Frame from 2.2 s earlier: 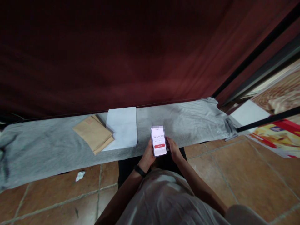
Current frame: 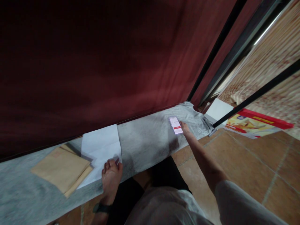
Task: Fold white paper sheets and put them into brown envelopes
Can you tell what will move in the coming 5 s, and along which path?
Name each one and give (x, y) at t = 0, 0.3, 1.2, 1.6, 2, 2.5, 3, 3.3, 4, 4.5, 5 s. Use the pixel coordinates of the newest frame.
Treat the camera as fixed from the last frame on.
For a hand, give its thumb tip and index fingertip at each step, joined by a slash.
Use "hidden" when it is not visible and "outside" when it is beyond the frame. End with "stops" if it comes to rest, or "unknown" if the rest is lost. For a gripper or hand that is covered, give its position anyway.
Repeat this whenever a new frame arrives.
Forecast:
white paper sheet: (101, 153) (100, 152) (144, 145) (146, 145) (146, 146) (142, 130) (148, 148) (146, 143) (141, 144) (142, 142) (142, 142)
left hand: (119, 164)/(117, 161) (112, 165)/(113, 162) (142, 162)/(142, 157) (136, 155)/(132, 152) (136, 149)/(133, 150) (128, 144)/(126, 147) (130, 150)/(129, 150) (134, 150)/(132, 149) (131, 150)/(128, 145) (144, 152)/(140, 144) (147, 155)/(148, 146)

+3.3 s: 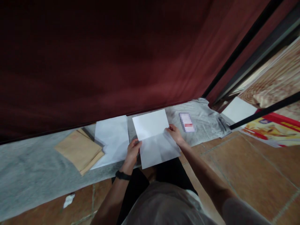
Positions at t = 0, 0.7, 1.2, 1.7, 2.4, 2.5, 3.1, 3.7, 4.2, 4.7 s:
white paper sheet: (155, 137) (149, 137) (151, 135) stops
left hand: (143, 142)/(140, 141) (140, 141)/(137, 136) (152, 145)/(149, 137) (155, 148)/(156, 140) (152, 151)/(156, 144) (154, 154)/(158, 146) (157, 157)/(159, 148) (157, 138)/(157, 131) (147, 140)/(143, 133) (148, 141)/(144, 133)
right hand: (166, 128)/(165, 129) (156, 147)/(154, 139) (159, 144)/(158, 136) (157, 146)/(155, 138) (160, 153)/(157, 144) (160, 155)/(157, 146) (163, 156)/(159, 146) (160, 147)/(157, 139) (158, 139)/(154, 132) (155, 125)/(153, 119)

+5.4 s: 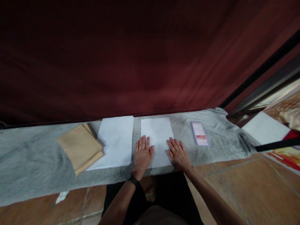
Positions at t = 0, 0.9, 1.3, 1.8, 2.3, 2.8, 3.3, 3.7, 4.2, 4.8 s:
white paper sheet: (157, 141) (159, 143) (158, 150) (159, 150) (158, 146) (159, 140) (157, 137) stops
left hand: (152, 148)/(149, 138) (151, 170)/(155, 160) (145, 180)/(153, 170) (138, 172)/(148, 164) (144, 162)/(146, 160) (144, 148)/(143, 152) (144, 142)/(143, 148) (143, 139)/(142, 142) (143, 137)/(141, 139) (149, 137)/(147, 132)
right hand: (168, 152)/(167, 142) (174, 168)/(171, 156) (182, 169)/(173, 163) (184, 169)/(173, 163) (179, 159)/(175, 157) (176, 143)/(174, 144) (171, 135)/(171, 137) (170, 132)/(169, 131) (169, 129)/(171, 125) (158, 139)/(159, 130)

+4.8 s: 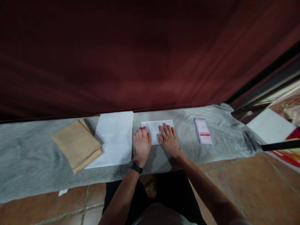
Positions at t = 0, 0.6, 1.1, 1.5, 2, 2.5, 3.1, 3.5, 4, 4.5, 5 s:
white paper sheet: (157, 133) (158, 132) (158, 132) (158, 132) (158, 132) (158, 132) (158, 132) (161, 133) (159, 136) (159, 143) (159, 143)
left hand: (150, 134)/(148, 129) (156, 137)/(152, 128) (153, 139)/(151, 129) (157, 138)/(152, 128) (158, 138)/(152, 129) (159, 140)/(157, 130) (159, 140)/(157, 130) (156, 140)/(155, 131) (154, 144)/(153, 141) (153, 150)/(151, 144) (163, 148)/(161, 138)
right hand: (160, 136)/(160, 127) (164, 134)/(165, 125) (152, 134)/(151, 126) (160, 130)/(159, 122) (164, 129)/(165, 122) (163, 130)/(162, 123) (163, 125)/(162, 120) (165, 122)/(164, 121) (169, 135)/(170, 140) (158, 150)/(155, 142) (159, 152)/(156, 141)

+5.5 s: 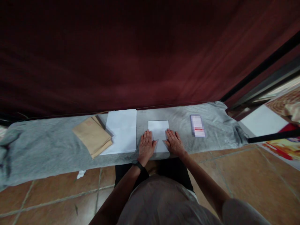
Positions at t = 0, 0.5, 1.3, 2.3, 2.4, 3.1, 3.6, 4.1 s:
left hand: (156, 141)/(151, 132) (171, 138)/(169, 129) (155, 138)/(153, 130) (155, 131)/(154, 130) (155, 128)/(153, 127) (146, 153)/(156, 148) (168, 141)/(168, 133) (152, 147)/(153, 138)
right hand: (165, 142)/(166, 132) (168, 142)/(167, 133) (163, 143)/(163, 133) (169, 133)/(168, 133) (170, 129)/(169, 130) (168, 156)/(163, 146) stops

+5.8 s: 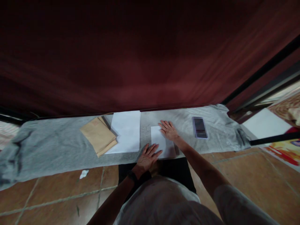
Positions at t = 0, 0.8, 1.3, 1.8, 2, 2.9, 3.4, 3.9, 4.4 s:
white paper sheet: (162, 142) (168, 138) (163, 137) stops
left hand: (157, 159)/(162, 152) (176, 155)/(173, 146) (163, 146)/(161, 137) (164, 143)/(164, 133) (163, 144)/(162, 135) (160, 147)/(158, 138) (162, 144)/(161, 134) (161, 138)/(159, 130) (161, 145)/(162, 137)

